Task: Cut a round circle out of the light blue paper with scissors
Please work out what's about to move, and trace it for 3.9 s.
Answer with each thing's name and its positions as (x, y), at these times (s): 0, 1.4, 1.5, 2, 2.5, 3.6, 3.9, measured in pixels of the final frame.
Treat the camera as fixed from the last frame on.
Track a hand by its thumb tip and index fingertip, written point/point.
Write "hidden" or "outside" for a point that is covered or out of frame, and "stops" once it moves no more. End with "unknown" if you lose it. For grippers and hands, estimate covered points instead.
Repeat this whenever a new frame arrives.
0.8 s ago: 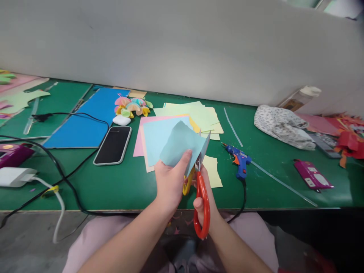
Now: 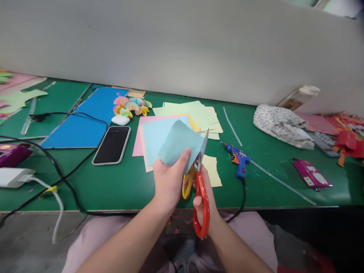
scissors with red and yellow handles: (198, 178) (195, 177) (195, 177) (194, 177) stops
light blue paper piece: (181, 145) (174, 138) (174, 138) (172, 137) (169, 136) (165, 134) (169, 135)
left hand: (189, 151)/(185, 147) (182, 144)/(163, 125) (182, 144)/(162, 125) (179, 142)/(160, 125) (177, 141)/(157, 124) (170, 138)/(154, 124) (174, 140)/(156, 123)
right hand: (194, 182)/(189, 159) (194, 187)/(189, 164) (191, 191)/(189, 164) (193, 199)/(188, 164) (193, 200)/(188, 165) (181, 191)/(181, 167) (189, 206)/(183, 169)

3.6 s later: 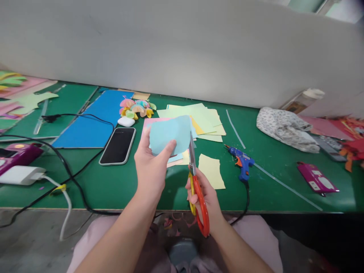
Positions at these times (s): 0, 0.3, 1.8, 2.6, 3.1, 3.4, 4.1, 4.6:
scissors with red and yellow handles: (195, 178) (197, 179) (209, 179) (207, 178) stops
light blue paper piece: (171, 136) (175, 137) (188, 146) (183, 142) (183, 144) (183, 145) (181, 144) (179, 139)
left hand: (176, 140)/(161, 126) (180, 142)/(163, 126) (190, 152)/(173, 127) (183, 147)/(163, 122) unknown
right hand: (187, 192)/(186, 169) (195, 206)/(188, 171) (210, 202)/(199, 165) (208, 202)/(197, 167) (206, 204)/(194, 169) (210, 206)/(195, 165) (208, 205)/(194, 165) (207, 205)/(193, 170)

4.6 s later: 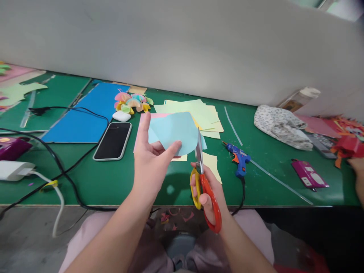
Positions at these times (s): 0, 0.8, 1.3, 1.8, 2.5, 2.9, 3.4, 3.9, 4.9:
scissors with red and yellow handles: (202, 175) (202, 175) (202, 175) (202, 175) (210, 177) (209, 178) (208, 177) (210, 176) (210, 175)
light blue paper piece: (176, 133) (179, 140) (178, 138) (178, 135) (192, 143) (190, 143) (188, 142) (191, 144) (193, 146)
left hand: (183, 142)/(147, 113) (189, 154)/(147, 109) (188, 150)/(136, 113) (185, 147)/(139, 113) (195, 156)/(155, 114) (195, 155)/(157, 116) (193, 154)/(156, 115) (195, 157)/(163, 116) (196, 160)/(165, 118)
right hand: (203, 199)/(190, 166) (203, 201)/(190, 162) (204, 199)/(190, 164) (204, 199)/(189, 166) (214, 204)/(198, 160) (214, 202)/(196, 160) (213, 205)/(194, 160) (214, 202)/(195, 158) (212, 198)/(197, 160)

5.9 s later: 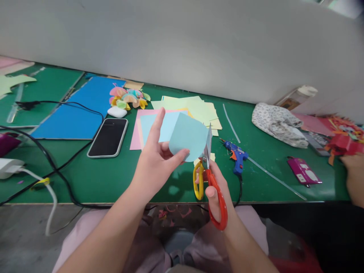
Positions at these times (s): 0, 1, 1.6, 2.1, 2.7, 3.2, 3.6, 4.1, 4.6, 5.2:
scissors with red and yellow handles: (208, 172) (204, 173) stops
light blue paper piece: (188, 137) (182, 133) (177, 136) (181, 143) (179, 141) (178, 139) (176, 137) (173, 134) (186, 143) (180, 140)
left hand: (190, 151)/(155, 110) (180, 144)/(150, 107) (185, 144)/(148, 113) (188, 155)/(159, 108) (185, 152)/(150, 110) (183, 149)/(147, 109) (181, 147)/(147, 108) (175, 141)/(137, 106) (185, 150)/(152, 111) (179, 145)/(146, 108)
right hand: (210, 190)/(195, 158) (205, 191)/(192, 161) (201, 196)/(188, 163) (206, 201)/(190, 159) (207, 199)/(189, 163) (204, 199)/(188, 164) (199, 196)/(188, 165) (197, 198)/(189, 166) (209, 196)/(192, 160) (203, 195)/(191, 165)

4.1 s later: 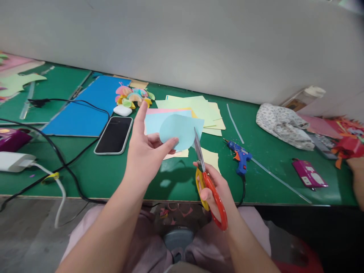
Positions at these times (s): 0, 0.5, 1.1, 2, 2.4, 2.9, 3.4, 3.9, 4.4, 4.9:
light blue paper piece: (178, 133) (190, 142) (185, 138) (184, 146) (182, 139) (187, 147) (185, 143) (179, 137) (175, 135) (178, 138)
left hand: (180, 139)/(144, 104) (190, 149)/(158, 110) (183, 143)/(152, 107) (192, 155)/(163, 110) (188, 148)/(153, 109) (189, 156)/(167, 113) (185, 151)/(161, 110) (176, 142)/(149, 105) (171, 137)/(144, 105) (175, 139)/(150, 106)
right hand: (201, 196)/(192, 164) (214, 194)/(196, 159) (208, 193)/(194, 164) (208, 196)/(193, 163) (205, 192)/(194, 164) (211, 191)/(195, 162) (208, 189)/(195, 165) (202, 190)/(195, 170) (196, 189)/(193, 171) (216, 189)/(193, 166)

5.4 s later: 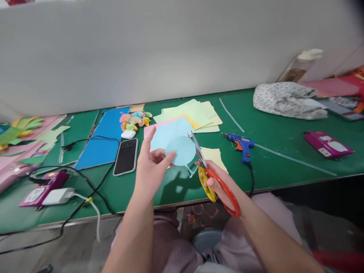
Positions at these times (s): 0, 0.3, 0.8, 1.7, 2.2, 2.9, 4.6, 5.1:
scissors with red and yellow handles: (208, 171) (207, 171) (206, 171) (205, 171) (205, 170) (207, 169) (223, 158) hidden
light blue paper piece: (180, 151) (180, 151) (177, 150) (176, 148) (179, 151) (181, 155) (202, 167) hidden
left hand: (177, 152)/(154, 128) (178, 153)/(155, 127) (173, 150)/(149, 127) (176, 146)/(149, 129) (189, 155)/(155, 127) (191, 158)/(163, 128) unknown
right hand: (209, 180)/(194, 165) (207, 178)/(194, 166) (202, 179)/(193, 168) (197, 179)/(193, 170) unknown

